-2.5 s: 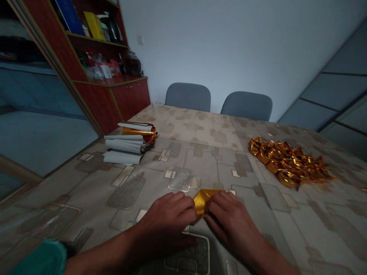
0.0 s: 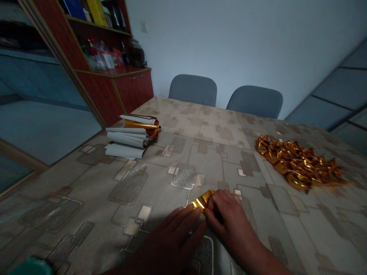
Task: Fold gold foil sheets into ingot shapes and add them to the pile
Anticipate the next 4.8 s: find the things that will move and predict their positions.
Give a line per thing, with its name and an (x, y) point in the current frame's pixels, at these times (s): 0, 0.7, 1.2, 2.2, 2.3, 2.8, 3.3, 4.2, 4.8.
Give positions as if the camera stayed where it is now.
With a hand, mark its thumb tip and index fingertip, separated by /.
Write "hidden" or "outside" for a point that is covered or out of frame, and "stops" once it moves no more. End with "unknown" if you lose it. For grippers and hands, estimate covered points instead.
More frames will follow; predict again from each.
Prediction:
folded gold foil sheet: (202, 201) (203, 196) (202, 196) (200, 195) (199, 195) (201, 195) (198, 194) (212, 201) (209, 198)
left hand: (194, 269)/(208, 227) (194, 250)/(210, 212) (193, 249)/(211, 216) (178, 238)/(194, 197) (176, 230)/(191, 194) (188, 247)/(204, 204) (175, 222)/(187, 195) (209, 238)/(220, 198) (211, 238)/(222, 206)
right hand: (208, 207)/(210, 214) (217, 209)/(204, 211) (207, 208)/(196, 195) (205, 206)/(197, 194) (205, 205)/(197, 194) (202, 207)/(197, 196) (203, 206)/(197, 194) (223, 193)/(218, 169) (224, 195)/(217, 191)

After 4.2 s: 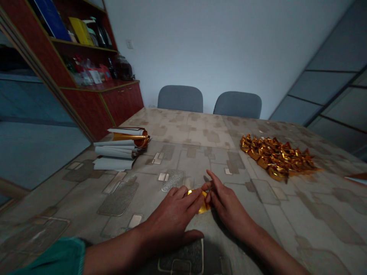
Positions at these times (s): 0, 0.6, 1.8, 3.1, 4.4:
folded gold foil sheet: (202, 202) (200, 199) (200, 200) (196, 212) (201, 206)
left hand: (201, 238)/(209, 198) (202, 237)/(211, 205) (189, 199)/(190, 203) (184, 215)/(187, 218) (190, 220)/(200, 216)
right hand: (211, 193)/(205, 171) (213, 194)/(207, 192) (212, 199)/(211, 208) (201, 224)/(192, 213) (213, 213)/(204, 215)

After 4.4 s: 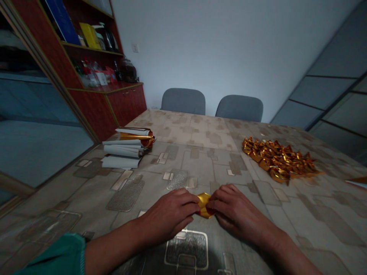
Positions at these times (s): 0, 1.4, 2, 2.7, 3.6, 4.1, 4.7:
left hand: (194, 218)/(204, 215) (192, 222)/(211, 214) (196, 228)/(210, 221) (193, 227)/(214, 218) (194, 227)/(210, 215) (194, 221)/(204, 208) (192, 221)/(207, 206)
right hand: (216, 211)/(207, 214) (214, 204)/(214, 206) (213, 202)/(213, 205) (212, 201)/(212, 203) (214, 198)/(215, 197) (210, 202)/(210, 206) (211, 199)/(210, 203)

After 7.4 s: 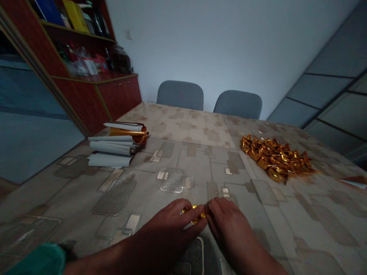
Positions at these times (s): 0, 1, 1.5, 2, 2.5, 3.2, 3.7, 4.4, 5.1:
folded gold foil sheet: (198, 213) (199, 213) (200, 213) (202, 212) (208, 199) (207, 196) (210, 195) (209, 194) (212, 202)
right hand: (213, 211)/(210, 218) (213, 211)/(209, 217) (211, 217)/(213, 222) (210, 211)/(208, 214) (218, 200)/(214, 196) (212, 205)/(207, 203) (211, 201)/(211, 206) (214, 204)/(210, 189) (206, 201)/(214, 207)

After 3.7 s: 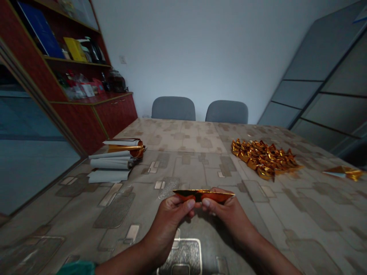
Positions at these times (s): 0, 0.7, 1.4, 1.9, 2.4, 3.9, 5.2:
folded gold foil sheet: (202, 196) (201, 195) (204, 203) (200, 202) (199, 202) (204, 200) (187, 195)
left hand: (198, 201)/(196, 204) (195, 195)/(195, 199) (201, 206)/(199, 208) (198, 198)/(194, 205) (196, 197)/(193, 204) (194, 206)/(194, 185) (198, 206)/(192, 195)
right hand: (202, 201)/(204, 207) (204, 203)/(202, 191) (198, 202)/(206, 207) (202, 200)/(204, 189) (207, 200)/(204, 187) (209, 206)/(208, 207) (199, 216)/(195, 218)

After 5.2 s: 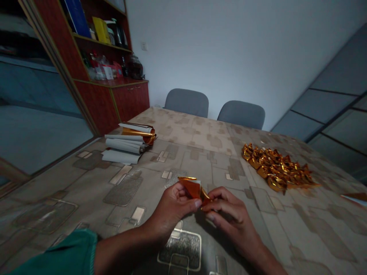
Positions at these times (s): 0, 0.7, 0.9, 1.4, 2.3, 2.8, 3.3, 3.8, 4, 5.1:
right hand: (206, 213)/(201, 214) (208, 207)/(208, 211) (210, 208)/(206, 205) (207, 201)/(210, 210) (206, 203)/(208, 212) (204, 203)/(208, 214) (208, 202)/(212, 210) (205, 202)/(209, 211) (205, 202)/(209, 208) (205, 201)/(208, 196)

